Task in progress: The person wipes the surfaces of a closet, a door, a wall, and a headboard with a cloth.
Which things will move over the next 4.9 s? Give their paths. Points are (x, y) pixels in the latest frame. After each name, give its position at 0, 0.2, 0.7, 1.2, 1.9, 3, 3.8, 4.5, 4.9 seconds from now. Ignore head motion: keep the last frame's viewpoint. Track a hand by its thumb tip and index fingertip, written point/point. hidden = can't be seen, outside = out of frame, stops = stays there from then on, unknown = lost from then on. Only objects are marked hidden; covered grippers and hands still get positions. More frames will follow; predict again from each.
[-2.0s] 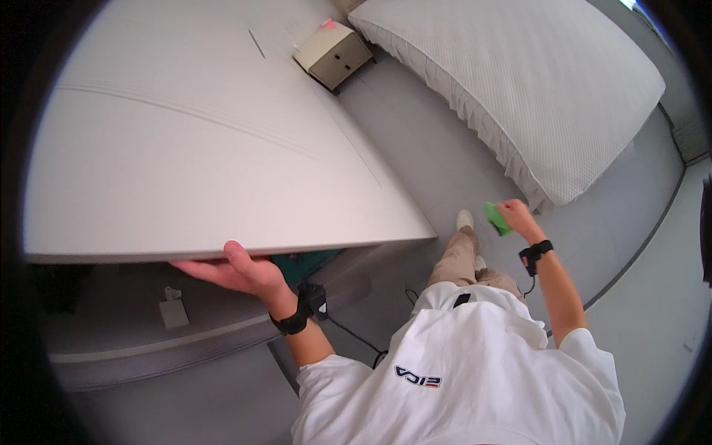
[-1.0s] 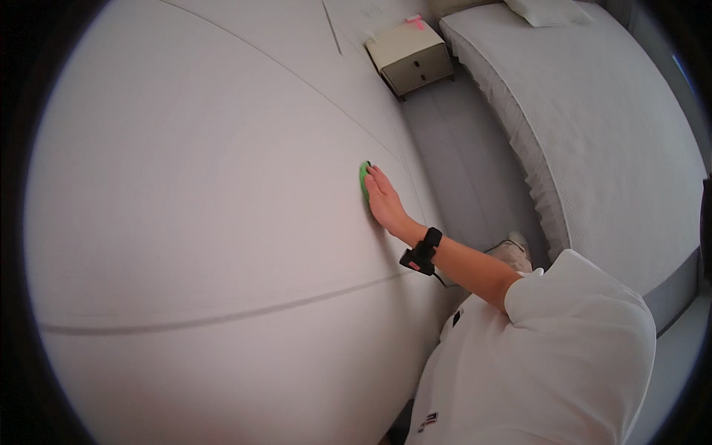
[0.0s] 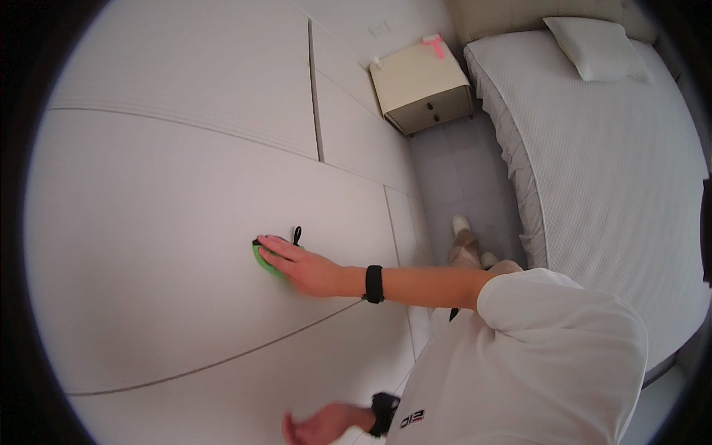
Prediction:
green cloth with black trim: (267, 256) (268, 244) (268, 175) (272, 104) (268, 103) hidden hidden (262, 118) (273, 108)
left hand: (293, 426)/(287, 423) (322, 355)/(320, 351) (288, 263)/(291, 255) (300, 204)/(277, 196) (294, 225)/(265, 227) (291, 242)/(264, 246) (291, 249)/(265, 253) (295, 250)/(262, 260) (300, 242)/(266, 241)
right hand: (293, 269)/(261, 252) (293, 259)/(263, 240) (279, 192)/(270, 171) (275, 118)/(269, 107) (281, 101)/(255, 105) (279, 41)/(262, 41) (269, 63)/(259, 64) (280, 128)/(254, 126) (285, 125)/(263, 120)

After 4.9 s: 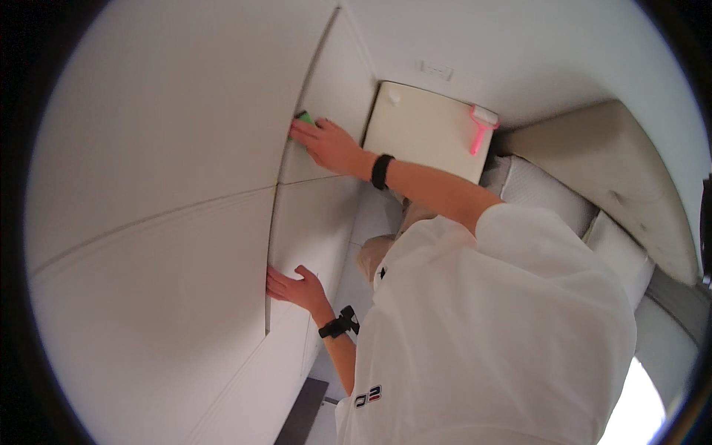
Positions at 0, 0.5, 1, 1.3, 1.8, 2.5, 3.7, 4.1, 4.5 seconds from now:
green cloth with black trim: (305, 120) (286, 234) (172, 238) (207, 319) (184, 298) (189, 293) (263, 359) (260, 408) (310, 410)
left hand: (294, 270)/(265, 266) (317, 261)/(291, 251) (409, 327)/(411, 328) (421, 346)/(424, 342) (436, 344)/(438, 341) (470, 327)/(472, 321) (440, 375)/(440, 368) (349, 406)/(351, 400) (364, 400)/(365, 394)
right hand: (310, 148)/(290, 134) (300, 233)/(277, 234) (176, 245)/(154, 225) (222, 315)/(203, 329) (196, 297)/(175, 301) (188, 295)/(183, 292) (272, 355)/(259, 366) (268, 404)/(253, 411) (304, 408)/(292, 413)

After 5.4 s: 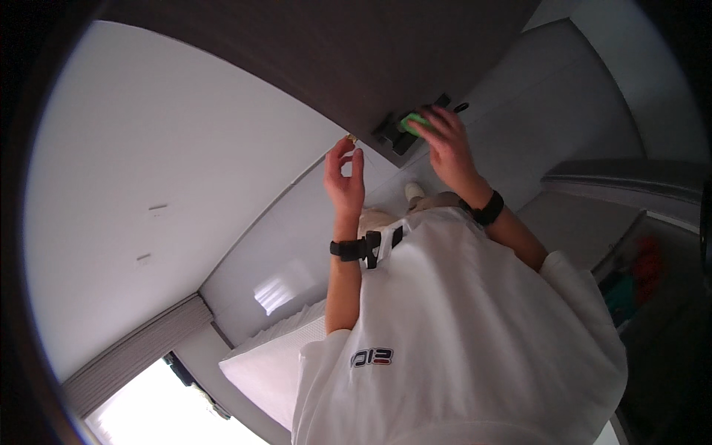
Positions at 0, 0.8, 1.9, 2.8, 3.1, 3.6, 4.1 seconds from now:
green cloth with black trim: (415, 123) (408, 126) (394, 130) (426, 170) (446, 173) (461, 196) (457, 181)
left hand: (357, 148)/(348, 136) (357, 152)/(354, 147) (361, 146)/(354, 139) (403, 165)/(408, 153) (424, 174)/(437, 162) (433, 183)/(448, 167) (431, 181)/(440, 157)
right hand: (432, 137)/(410, 120) (430, 137)/(405, 123) (405, 140)/(387, 132) (419, 170)/(422, 161) (439, 170)/(443, 160) (458, 186)/(467, 176) (453, 179)/(459, 168)

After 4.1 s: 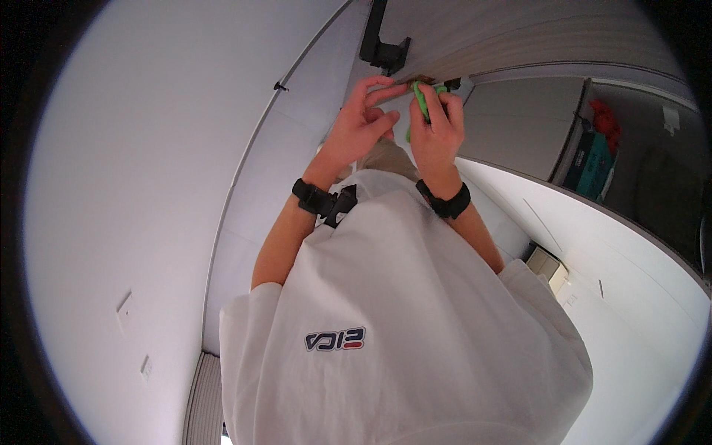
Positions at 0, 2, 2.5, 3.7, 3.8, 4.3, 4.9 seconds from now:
green cloth with black trim: (424, 103) (412, 120) (425, 118) (374, 39) (368, 28) (220, 63) (171, 133)
left hand: (393, 115)/(392, 84) (337, 110)/(337, 98) (333, 114)/(334, 105) (267, 172)/(267, 166) (259, 178)/(260, 172) (248, 264)/(247, 257) (198, 356)/(195, 349)
right hand: (417, 103)/(422, 88) (423, 100)/(414, 92) (428, 101)/(411, 93) (375, 44)/(370, 46) (373, 39)/(371, 37) (226, 66)/(219, 70) (167, 130)/(168, 139)

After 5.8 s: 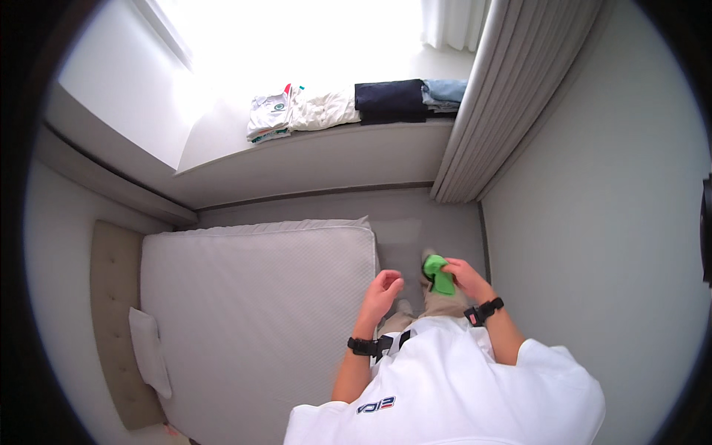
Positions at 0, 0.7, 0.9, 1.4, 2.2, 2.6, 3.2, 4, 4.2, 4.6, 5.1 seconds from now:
green cloth with black trim: (438, 274) (360, 151) (336, 143) (249, 162) (250, 148) (253, 137) (267, 110) (212, 118) (203, 141) (232, 138) (206, 158)
left hand: (403, 280)/(402, 275) (343, 148)/(346, 152) (312, 150)/(318, 156) (231, 167)/(233, 168) (193, 204)/(198, 206) (165, 197)/(169, 199) (91, 125)/(83, 125) (106, 114)/(103, 104) (106, 115)/(104, 106) (111, 115)/(109, 107) unknown
right hand: (446, 268)/(439, 265) (374, 142)/(364, 142) (356, 132)/(342, 134) (267, 147)/(260, 154) (249, 141)/(251, 142) (251, 139)/(257, 126) (262, 113)/(271, 97) (206, 124)/(209, 114) (198, 149)/(199, 138) (225, 143)/(232, 131) (199, 167)/(202, 152)

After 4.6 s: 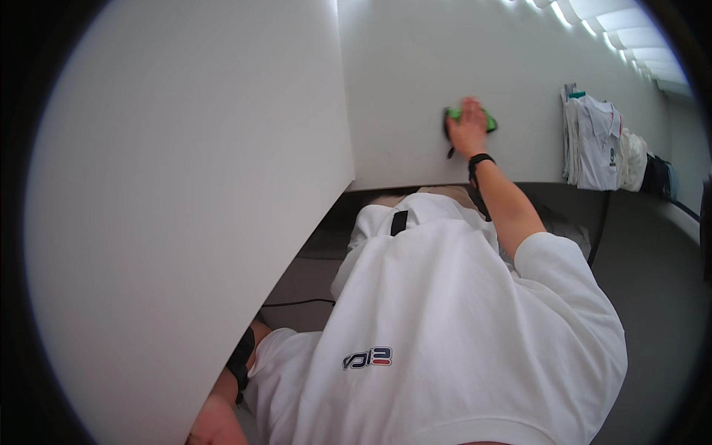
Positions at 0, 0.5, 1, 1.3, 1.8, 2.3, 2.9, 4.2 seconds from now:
green cloth with black trim: (469, 121) (407, 152) (504, 154) (505, 155) (507, 148) (529, 104) (484, 20) (467, 94)
right hand: (443, 120)/(459, 101) (390, 168)/(390, 137) (486, 137)/(517, 139) (489, 134)/(519, 142) (488, 133)/(520, 129) (508, 93)/(538, 87) (462, 22)/(490, 7) (454, 111)/(463, 75)

